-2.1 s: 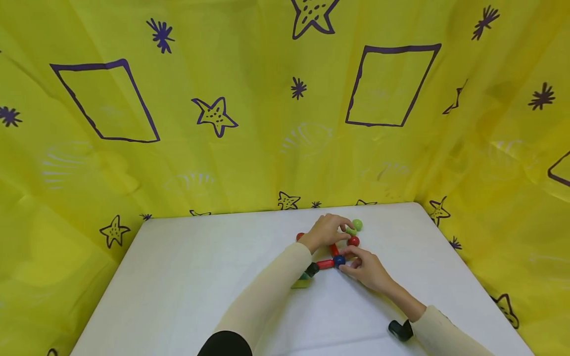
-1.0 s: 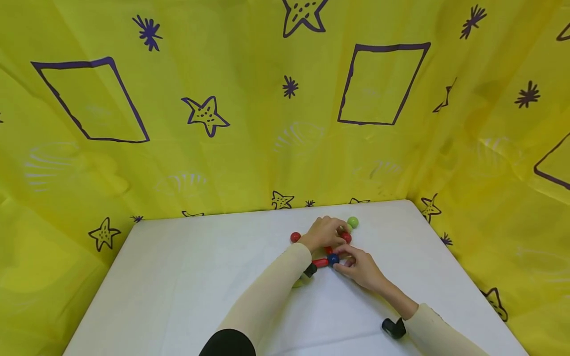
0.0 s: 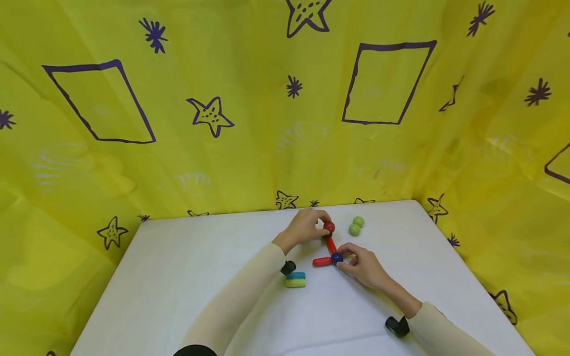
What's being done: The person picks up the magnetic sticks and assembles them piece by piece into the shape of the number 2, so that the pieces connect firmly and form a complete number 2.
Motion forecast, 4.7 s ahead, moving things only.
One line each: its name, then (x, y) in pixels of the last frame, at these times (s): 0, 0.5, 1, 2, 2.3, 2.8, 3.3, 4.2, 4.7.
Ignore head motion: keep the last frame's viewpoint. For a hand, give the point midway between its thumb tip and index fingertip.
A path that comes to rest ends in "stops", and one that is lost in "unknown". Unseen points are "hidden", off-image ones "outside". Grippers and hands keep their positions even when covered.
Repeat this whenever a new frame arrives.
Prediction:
red magnetic ball: (329, 227) (309, 237) (298, 247) (301, 247) (298, 244) (293, 236) stops
magnetic stick and ball assembly: (331, 245) (330, 241) (327, 238) (324, 233) (321, 230) (316, 224) stops
left hand: (335, 228) (315, 238) (304, 249) (305, 249) (303, 245) (298, 237) stops
right hand: (342, 260) (340, 256) (337, 251) (333, 246) (331, 243) (325, 235) (323, 232) (316, 243) (301, 266)

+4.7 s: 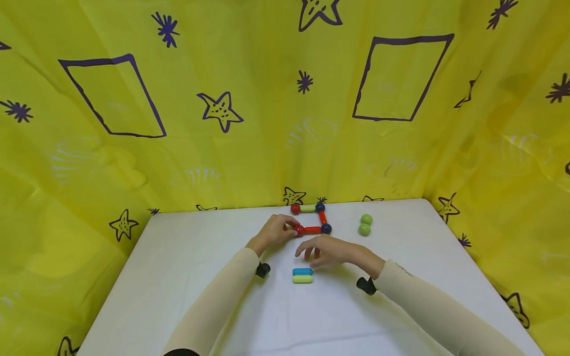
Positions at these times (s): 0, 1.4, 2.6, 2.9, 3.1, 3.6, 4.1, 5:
blue magnetic stick: (303, 271) (302, 267) (313, 254) (308, 245) (306, 243) (303, 242) stops
right hand: (308, 263) (306, 269) (317, 253) (312, 245) (310, 242) stops

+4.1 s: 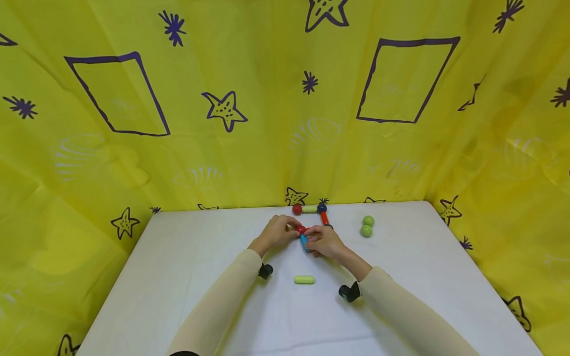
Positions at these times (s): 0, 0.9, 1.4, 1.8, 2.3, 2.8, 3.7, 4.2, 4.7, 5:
light green magnetic ball: (368, 222) (368, 222) (368, 222) (368, 222) (368, 222) (368, 222) (369, 221) (369, 220) (374, 223) (378, 228)
right hand: (308, 242) (308, 242) (325, 243) (351, 236) (375, 223) (376, 218) (375, 221) (374, 221) (378, 224) (383, 229)

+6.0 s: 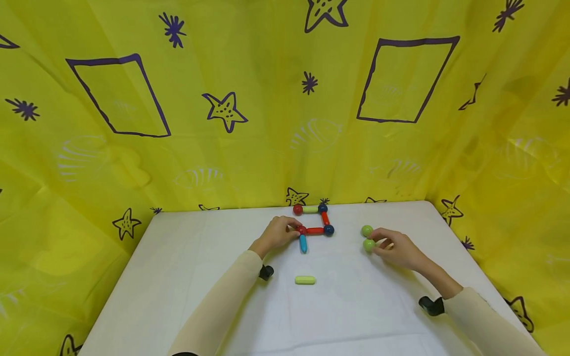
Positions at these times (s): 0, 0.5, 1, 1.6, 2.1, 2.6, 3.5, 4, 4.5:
light green magnetic ball: (369, 245) (344, 248) (324, 251) (309, 258) (305, 257) stops
right hand: (375, 245) (350, 249) (329, 253) (314, 258) (310, 258) (309, 258) (313, 265) (308, 280) (305, 282)

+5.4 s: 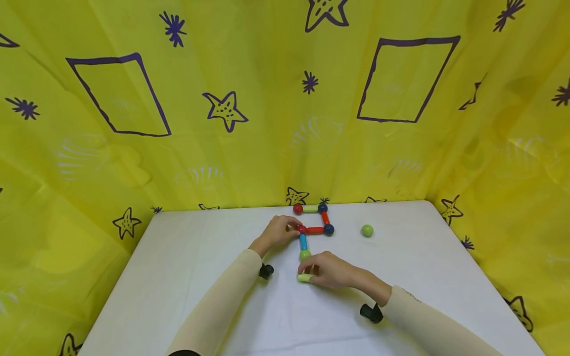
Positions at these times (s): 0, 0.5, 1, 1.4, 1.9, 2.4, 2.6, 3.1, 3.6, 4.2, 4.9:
light green magnetic stick: (305, 278) (316, 261) (323, 256) (324, 254) (319, 255) stops
right hand: (309, 279) (321, 262) (327, 258) (327, 254) (322, 256) (320, 256) (319, 256) (320, 256) (320, 256) (340, 240) (367, 230)

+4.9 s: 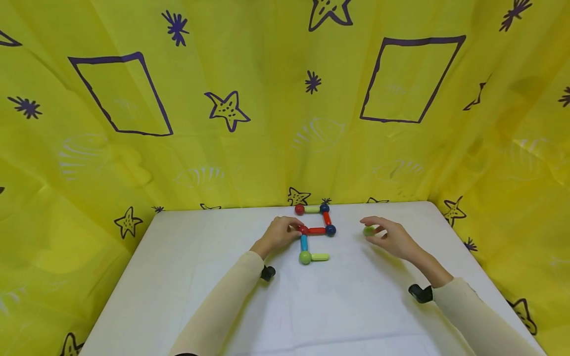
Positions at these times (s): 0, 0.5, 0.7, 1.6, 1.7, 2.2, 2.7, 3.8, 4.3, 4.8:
light green magnetic ball: (369, 231) (369, 231) (369, 231) (369, 231) (369, 231) (369, 233) (364, 238) (339, 253) stops
left hand: (307, 231) (307, 231) (307, 231) (307, 231) (307, 231) (308, 231) (307, 231) (307, 231) (311, 228) (325, 245)
right hand: (369, 231) (371, 227) (371, 229) (374, 231) (374, 232) (374, 234) (369, 239) (343, 254) stops

